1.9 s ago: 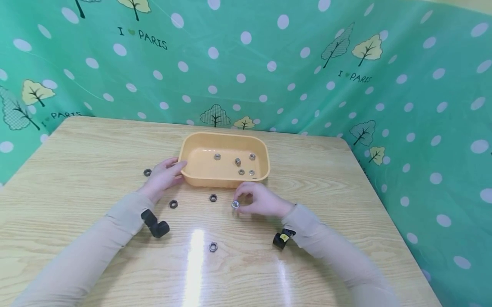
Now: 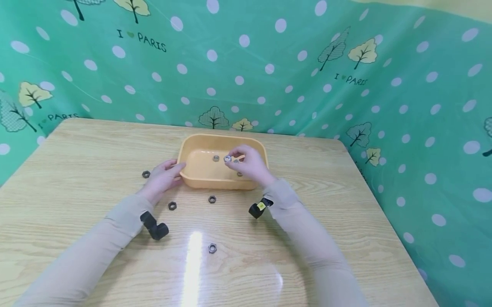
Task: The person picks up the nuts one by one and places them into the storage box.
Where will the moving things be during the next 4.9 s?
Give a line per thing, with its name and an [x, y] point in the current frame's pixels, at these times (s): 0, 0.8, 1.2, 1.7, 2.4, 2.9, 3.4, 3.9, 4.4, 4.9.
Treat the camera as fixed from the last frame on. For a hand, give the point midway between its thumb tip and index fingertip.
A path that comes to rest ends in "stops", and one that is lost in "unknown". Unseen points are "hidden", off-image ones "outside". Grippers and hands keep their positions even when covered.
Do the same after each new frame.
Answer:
right hand: [223, 160] [223, 162] [223, 163] [224, 161] [228, 169] [223, 185] [224, 194] [218, 208] [214, 232] [211, 242]

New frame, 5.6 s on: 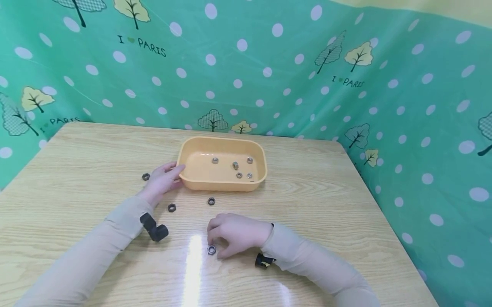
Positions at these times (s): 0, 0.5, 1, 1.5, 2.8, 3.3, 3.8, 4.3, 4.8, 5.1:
dark hex nut: [211, 250] [211, 250] [210, 251] [211, 237] [218, 198] [223, 186] [224, 173] [226, 165] [224, 162] [224, 160]
right hand: [211, 254] [209, 254] [207, 254] [209, 241] [214, 201] [219, 189] [221, 176] [223, 168] [221, 164] [221, 163]

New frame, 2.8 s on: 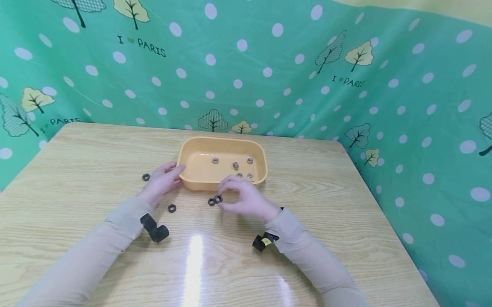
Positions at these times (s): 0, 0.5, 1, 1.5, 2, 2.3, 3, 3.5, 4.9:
dark hex nut: [218, 199] [223, 187] [224, 173] [226, 166] [224, 163] [224, 160] [231, 177] stops
right hand: [214, 202] [220, 190] [221, 176] [223, 169] [222, 165] [221, 163] [221, 158] [224, 161] [209, 210]

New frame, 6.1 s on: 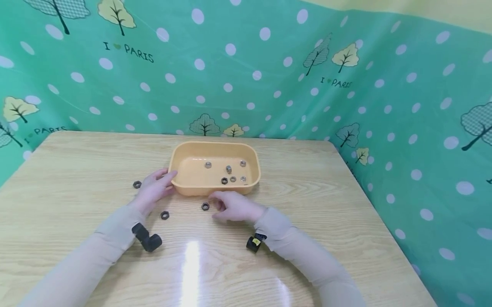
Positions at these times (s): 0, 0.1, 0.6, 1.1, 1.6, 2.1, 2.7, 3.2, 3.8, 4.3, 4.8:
dark hex nut: [205, 206] [205, 206] [205, 206] [205, 206] [204, 210] [203, 212] [204, 210] [207, 207] [213, 194] [219, 177] [217, 167]
right hand: [206, 210] [206, 210] [204, 210] [202, 211] [202, 215] [201, 217] [200, 215] [203, 212] [210, 198] [216, 181] [214, 169]

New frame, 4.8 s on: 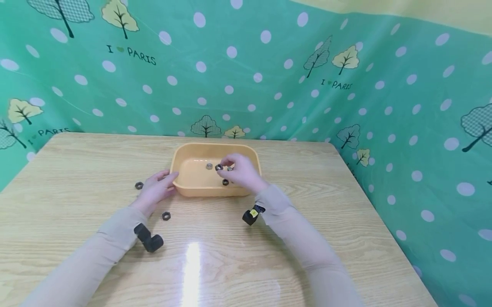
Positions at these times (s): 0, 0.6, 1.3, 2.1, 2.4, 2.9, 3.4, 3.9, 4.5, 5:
dark hex nut: [218, 168] [212, 166] [186, 168] stops
left hand: [169, 171] [169, 171] [169, 171] [169, 171] [169, 171] [170, 170] [169, 170] [150, 176] [165, 206] [164, 211]
right hand: [215, 170] [209, 168] [217, 165] [246, 163] [251, 161] [249, 166] stops

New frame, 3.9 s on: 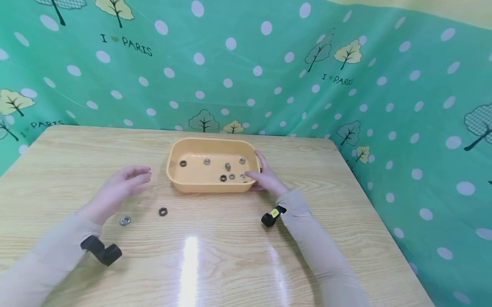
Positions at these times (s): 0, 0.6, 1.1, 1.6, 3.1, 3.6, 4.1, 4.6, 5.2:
dark hex nut: [163, 211] [163, 211] [163, 211] [163, 211] [162, 211] [162, 211] [162, 205] [162, 197] [166, 185]
left hand: [146, 172] [161, 202] [160, 207] [159, 211] [159, 216] [158, 215] [158, 209] [159, 200] [163, 188]

